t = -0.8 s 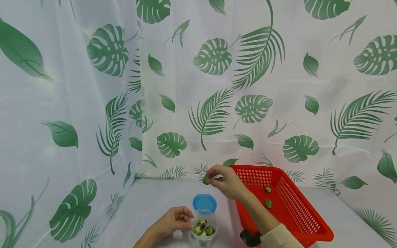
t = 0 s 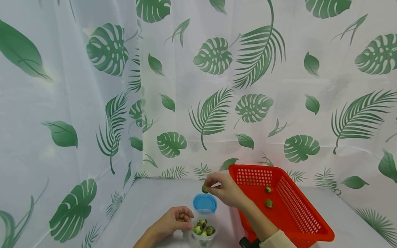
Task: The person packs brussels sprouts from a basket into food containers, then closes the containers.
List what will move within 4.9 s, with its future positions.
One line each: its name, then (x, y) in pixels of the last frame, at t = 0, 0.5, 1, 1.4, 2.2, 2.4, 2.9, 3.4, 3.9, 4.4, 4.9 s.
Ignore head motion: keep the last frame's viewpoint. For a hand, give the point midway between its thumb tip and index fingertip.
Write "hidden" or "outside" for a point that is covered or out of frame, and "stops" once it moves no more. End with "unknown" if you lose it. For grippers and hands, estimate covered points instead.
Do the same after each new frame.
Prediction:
green brussels sprout: (205, 189) (205, 196) (205, 200) (205, 203) (206, 209) (206, 211) (207, 215) (208, 218) (208, 220) stops
right hand: (211, 187) (210, 194) (211, 198) (211, 200) (211, 207) (211, 209) (211, 212) (212, 216) (212, 218) stops

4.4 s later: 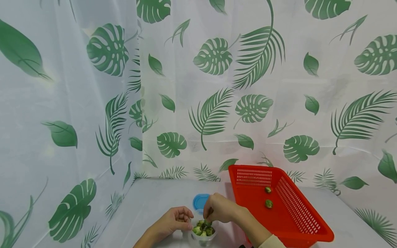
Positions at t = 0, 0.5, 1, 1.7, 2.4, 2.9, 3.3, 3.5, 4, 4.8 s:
right hand: (211, 220) (212, 221) (212, 220) (211, 219) (207, 209) (208, 202) (209, 194) (210, 191) (213, 181) (221, 173)

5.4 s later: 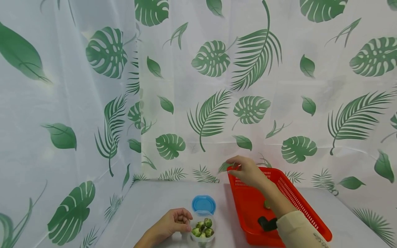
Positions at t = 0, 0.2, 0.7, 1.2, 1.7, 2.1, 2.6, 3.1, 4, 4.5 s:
right hand: (234, 167) (237, 167) (244, 168) (249, 170) (253, 171) (256, 175) (258, 181) (261, 186) (264, 196) (264, 198)

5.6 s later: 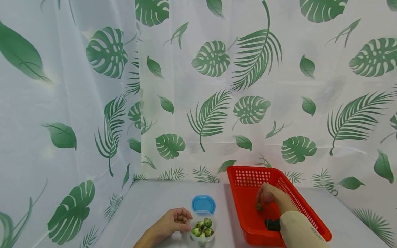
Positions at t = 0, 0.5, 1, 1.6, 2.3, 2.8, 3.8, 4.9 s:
green brussels sprout: (259, 207) (258, 207) (257, 203) (256, 194) (254, 184) (251, 173) (236, 163) (220, 164)
right hand: (264, 202) (261, 204) (260, 201) (260, 192) (257, 183) (255, 172) (241, 162) (226, 163)

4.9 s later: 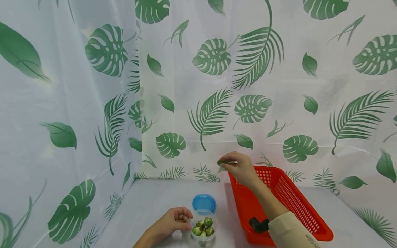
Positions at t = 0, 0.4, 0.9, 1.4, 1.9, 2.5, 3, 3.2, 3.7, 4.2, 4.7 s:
green brussels sprout: (221, 163) (216, 165) (211, 169) (207, 174) (206, 179) (204, 186) (204, 193) (204, 196) (202, 204) (201, 209) (199, 213)
right hand: (227, 162) (222, 166) (217, 169) (214, 174) (212, 178) (210, 185) (210, 192) (210, 196) (208, 203) (206, 208) (206, 212)

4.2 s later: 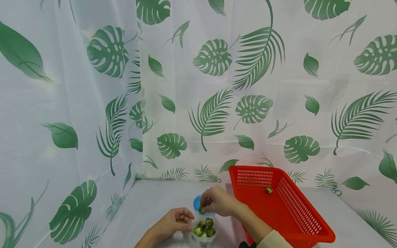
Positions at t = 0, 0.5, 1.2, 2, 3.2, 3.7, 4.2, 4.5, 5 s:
green brussels sprout: (202, 210) (200, 214) (199, 217) (198, 220) stops
right hand: (207, 209) (207, 212) (205, 216) (203, 219) (203, 221) (203, 220) (204, 210) (204, 203) (209, 191)

